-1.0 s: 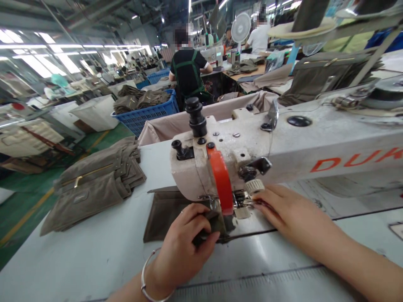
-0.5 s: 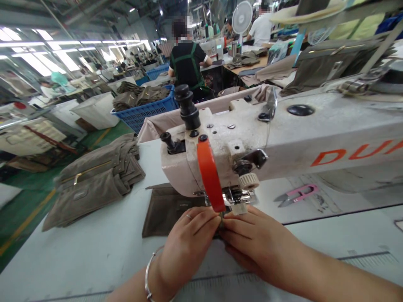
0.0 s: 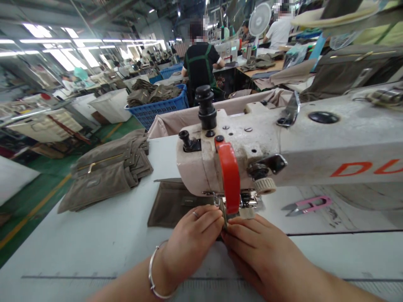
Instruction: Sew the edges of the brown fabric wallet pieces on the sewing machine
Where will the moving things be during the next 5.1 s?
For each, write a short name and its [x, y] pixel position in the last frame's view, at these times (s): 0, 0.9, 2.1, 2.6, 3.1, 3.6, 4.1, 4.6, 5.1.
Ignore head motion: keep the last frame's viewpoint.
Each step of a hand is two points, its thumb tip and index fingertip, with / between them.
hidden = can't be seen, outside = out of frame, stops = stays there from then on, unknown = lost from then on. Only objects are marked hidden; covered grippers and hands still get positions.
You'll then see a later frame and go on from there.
brown fabric wallet piece: [184, 206] [185, 205] [183, 205] [183, 205] [183, 203] [183, 197] [184, 196] [182, 191] [183, 185]
left hand: [223, 231]/[228, 225] [219, 229]/[225, 227] [216, 217]/[223, 217] [221, 231]/[226, 226] [221, 229]/[227, 222] [219, 224]/[226, 221] [220, 221]/[226, 220] [218, 214]/[224, 216] [214, 201]/[221, 199]
right hand: [233, 249]/[222, 245] [238, 247]/[229, 242] [232, 227]/[221, 226] [234, 243]/[223, 238] [233, 249]/[224, 244] [236, 244]/[220, 232] [239, 237]/[225, 226] [235, 233]/[222, 217] [233, 225]/[222, 210]

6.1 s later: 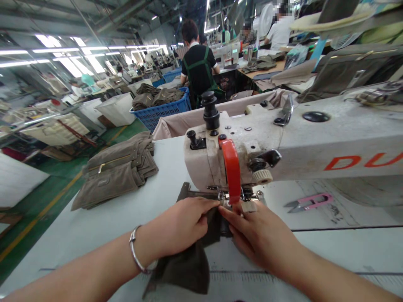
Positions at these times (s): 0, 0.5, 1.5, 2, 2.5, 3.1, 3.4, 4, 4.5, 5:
brown fabric wallet piece: [192, 235] [201, 239] [196, 231] [204, 244] [205, 244] [206, 233] [206, 233] [208, 234] [207, 232] [202, 216]
left hand: [203, 214]/[219, 210] [212, 226]/[228, 213] [188, 217]/[193, 212] [183, 278]/[180, 225] [210, 274]/[237, 253] [223, 271]/[233, 262] [232, 293]/[243, 283] [228, 278]/[240, 281] [232, 282]/[241, 289] [226, 258]/[238, 260]
right hand: [236, 225]/[221, 211] [239, 231]/[223, 212] [241, 227]/[223, 216] [233, 280]/[242, 283] outside [260, 297]/[246, 291] outside/[244, 295] outside/[245, 297] [263, 296]/[249, 298] [248, 268]/[231, 258]

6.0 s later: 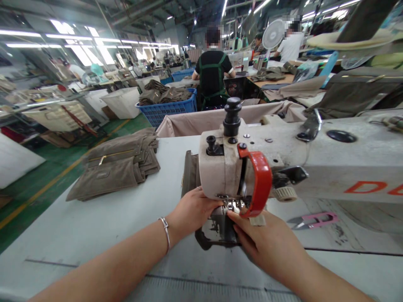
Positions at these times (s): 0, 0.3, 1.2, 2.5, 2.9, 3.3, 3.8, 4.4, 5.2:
brown fabric wallet piece: [195, 179] [194, 179] [193, 238] [193, 215] [194, 204] [196, 202] [198, 205] [193, 205] [192, 195]
left hand: [219, 207]/[225, 206] [217, 204]/[223, 204] [218, 293]/[225, 243] [224, 240]/[232, 225] [219, 228]/[226, 216] [224, 228]/[226, 223] [223, 228]/[229, 224] [226, 225]/[231, 227] [223, 210]/[227, 212]
right hand: [240, 227]/[230, 216] [239, 226]/[229, 216] [246, 237]/[230, 231] [246, 236]/[229, 224] [247, 228]/[233, 217] [245, 224]/[249, 230] [240, 226]/[237, 232] [238, 230]/[230, 229] [239, 214]/[233, 214]

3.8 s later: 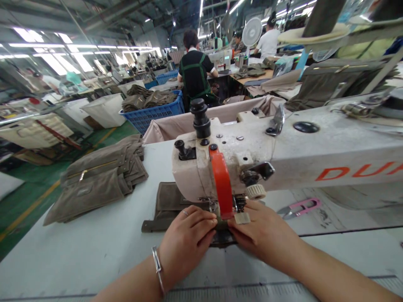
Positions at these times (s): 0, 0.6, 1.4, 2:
brown fabric wallet piece: [189, 209] [184, 210] [183, 200] [182, 198]
left hand: [216, 229]/[222, 224] [219, 225]/[224, 227] [216, 210]/[219, 212] [214, 209]/[219, 211]
right hand: [233, 224]/[230, 230] [230, 229]/[222, 229] [231, 212]/[225, 213] [231, 212]/[226, 214]

